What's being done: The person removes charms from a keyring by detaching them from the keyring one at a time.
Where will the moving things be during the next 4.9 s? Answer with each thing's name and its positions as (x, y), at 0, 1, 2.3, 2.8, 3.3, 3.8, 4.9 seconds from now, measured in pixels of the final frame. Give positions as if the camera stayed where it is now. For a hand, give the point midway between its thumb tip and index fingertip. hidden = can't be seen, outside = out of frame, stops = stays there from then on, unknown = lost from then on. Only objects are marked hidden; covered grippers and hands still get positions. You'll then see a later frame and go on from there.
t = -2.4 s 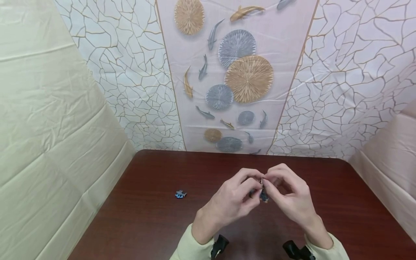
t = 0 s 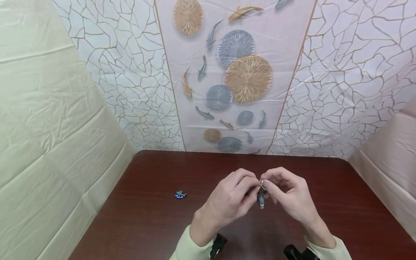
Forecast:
keyring with keys and charms: (261, 194) (264, 194) (259, 200) (258, 202) (257, 197) stops
right hand: (267, 181) (270, 181) (264, 190) (264, 190) (262, 190) stops

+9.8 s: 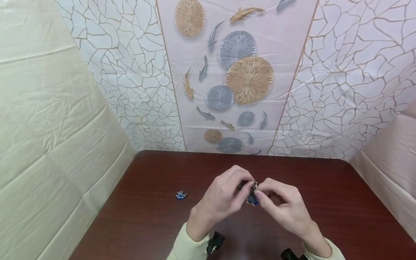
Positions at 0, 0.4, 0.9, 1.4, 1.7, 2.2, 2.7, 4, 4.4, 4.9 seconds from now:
green charm: hidden hidden (226, 189) (209, 188) (206, 188) (203, 194) (202, 198) stops
left hand: (257, 182) (251, 181) (230, 180) (214, 179) (211, 180) (208, 185) (207, 189) (209, 183) (214, 179) (219, 175)

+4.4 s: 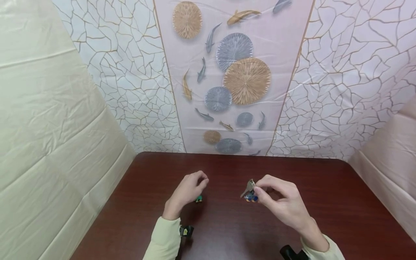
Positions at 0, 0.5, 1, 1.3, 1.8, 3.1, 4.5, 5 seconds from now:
keyring with keys and charms: (250, 190) (249, 191) (250, 191) (249, 191) (250, 191) (252, 189) (255, 188) (258, 188)
left hand: (213, 180) (218, 175) (227, 175) (237, 176) (249, 180) (254, 181) (256, 182) (257, 178)

